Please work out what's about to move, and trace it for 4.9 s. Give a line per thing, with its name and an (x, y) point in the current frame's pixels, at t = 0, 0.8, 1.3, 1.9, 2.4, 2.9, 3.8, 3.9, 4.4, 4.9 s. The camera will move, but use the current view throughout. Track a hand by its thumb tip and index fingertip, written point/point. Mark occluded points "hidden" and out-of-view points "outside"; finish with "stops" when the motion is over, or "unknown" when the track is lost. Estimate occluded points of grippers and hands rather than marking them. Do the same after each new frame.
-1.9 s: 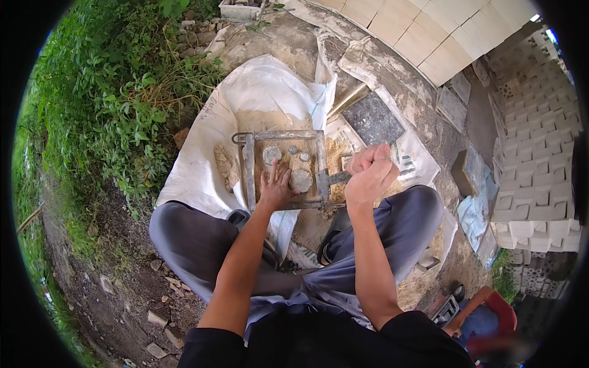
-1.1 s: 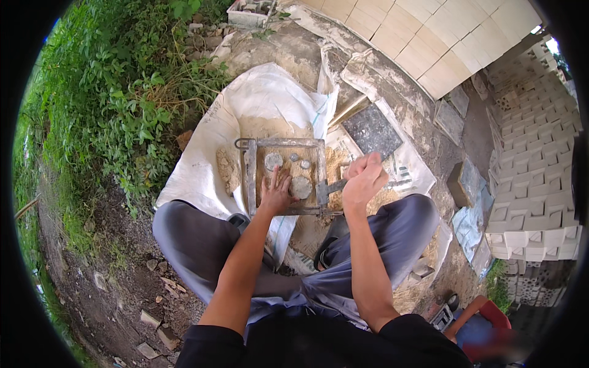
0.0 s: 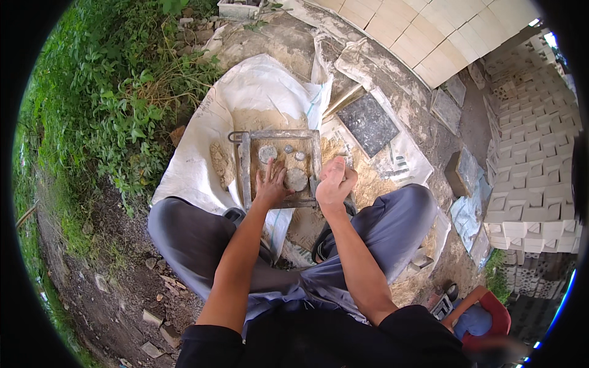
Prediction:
metal hammer-like tamper: (317, 182) (324, 181) (323, 182) (339, 177) (340, 178) (333, 183) (320, 164) (316, 166) (308, 159) (319, 146)
right hand: (344, 159)/(335, 179) (357, 154)/(347, 176) (353, 152)/(344, 173) (386, 143)/(371, 170) (383, 148)/(367, 172) (376, 147)/(358, 173) (357, 125)/(341, 150) (349, 127)/(335, 149) (335, 121)/(326, 145) (352, 101)/(337, 124)

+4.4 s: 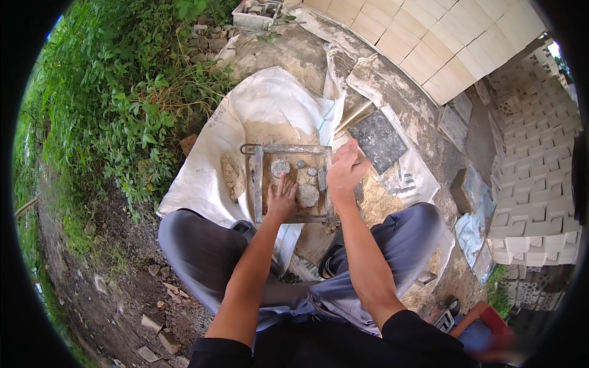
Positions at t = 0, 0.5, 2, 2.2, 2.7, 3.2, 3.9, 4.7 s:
metal hammer-like tamper: (324, 177) (334, 164) (334, 185) (346, 183) (337, 194) (354, 197) (338, 201) (340, 198)
right hand: (352, 140)/(342, 163) (368, 120)/(353, 143) (368, 152)/(355, 174) (381, 149)/(369, 171) (364, 165)/(354, 185) (397, 171)/(375, 190) (369, 177)/(356, 197) (372, 177)/(359, 196)

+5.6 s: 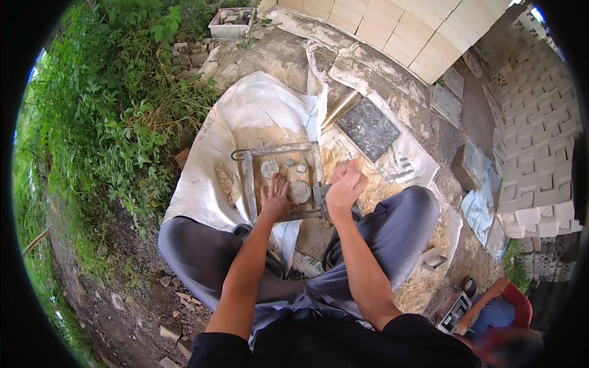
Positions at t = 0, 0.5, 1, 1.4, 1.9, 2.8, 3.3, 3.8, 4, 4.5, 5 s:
metal hammer-like tamper: (323, 190) (331, 188) (330, 184) (334, 172) (314, 159) (311, 156) (317, 160) (328, 159) (318, 170) (320, 178) (322, 180)
right hand: (358, 159)/(344, 180) (374, 154)/(358, 177) (371, 156)/(357, 179) (375, 124)/(361, 150) (342, 107)/(332, 132) (329, 106)/(322, 129) (343, 116)/(337, 137) (361, 111)/(350, 135) (339, 124)/(329, 146) (342, 128)/(332, 152) (350, 135)/(340, 160)

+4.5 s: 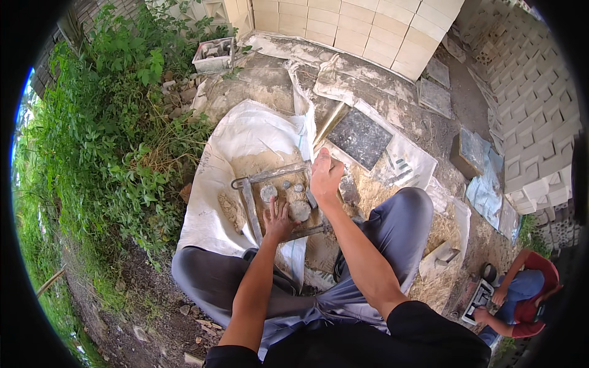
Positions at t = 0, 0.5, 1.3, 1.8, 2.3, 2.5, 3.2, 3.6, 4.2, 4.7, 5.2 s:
metal hammer-like tamper: (311, 197) (313, 199) (292, 183) (295, 184) (293, 189) (291, 192) (279, 197) (275, 201) (263, 199) (259, 199) (260, 213)
left hand: (300, 221)/(286, 202) (280, 209)/(277, 195) (290, 231)/(265, 207) (288, 228)/(267, 206) (285, 227)/(270, 208) (287, 227)/(268, 208) (280, 218)/(257, 201) (264, 212)/(260, 213) (257, 221)/(255, 222) stops
right hand: (324, 147)/(319, 170) (332, 152)/(327, 177) (305, 137)/(309, 164) (317, 134)/(319, 161) (302, 152)/(307, 171) (305, 147)/(305, 169) (287, 162)/(292, 181) (287, 161)/(293, 183) (274, 150)/(275, 176) (269, 148)/(274, 178) (264, 174)/(270, 197)

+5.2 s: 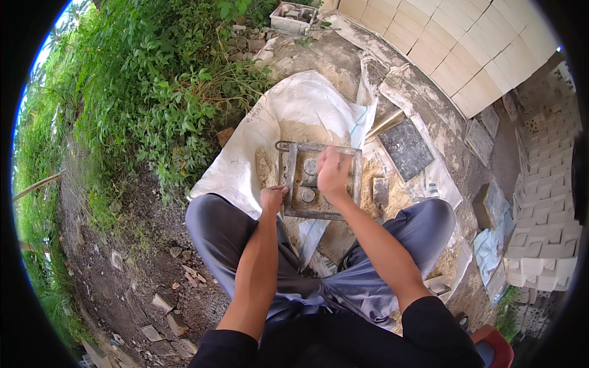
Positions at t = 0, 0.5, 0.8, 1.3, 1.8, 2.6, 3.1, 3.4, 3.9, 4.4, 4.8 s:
metal hammer-like tamper: (312, 181) (313, 184) (327, 174) (328, 179) (324, 171) (330, 176) (340, 174) (331, 180) (327, 188) (328, 186) (322, 186)
right hand: (332, 145)/(328, 169) (331, 140)/(326, 164) (351, 124)/(343, 151) (343, 140)/(340, 164) (325, 141)/(327, 163) (330, 150)/(322, 157) (361, 128)/(359, 155) (349, 135)/(351, 161) (342, 145)/(348, 167) (349, 141)/(351, 166) (350, 143)/(345, 164)

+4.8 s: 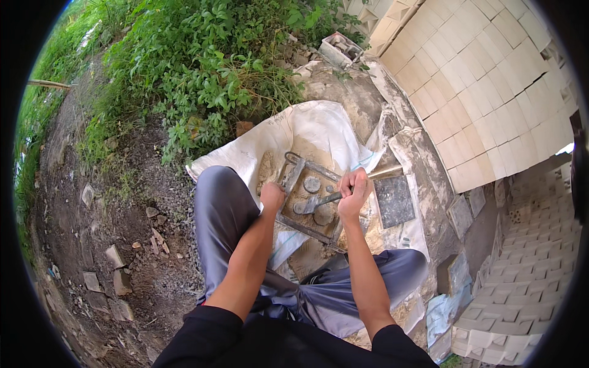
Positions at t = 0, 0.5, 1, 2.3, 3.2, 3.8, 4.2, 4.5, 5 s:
metal hammer-like tamper: (327, 199) (324, 185) (308, 190) (317, 191) (310, 197) (307, 196) (310, 198) (305, 197) (304, 197)
right hand: (364, 172)/(352, 188) (365, 161)/(354, 177) (347, 174)/(337, 188) (352, 167)/(345, 187) (339, 170)/(333, 188) (332, 172)/(326, 187) (342, 172)/(333, 187) (337, 174)/(329, 188) (326, 174)/(319, 189)

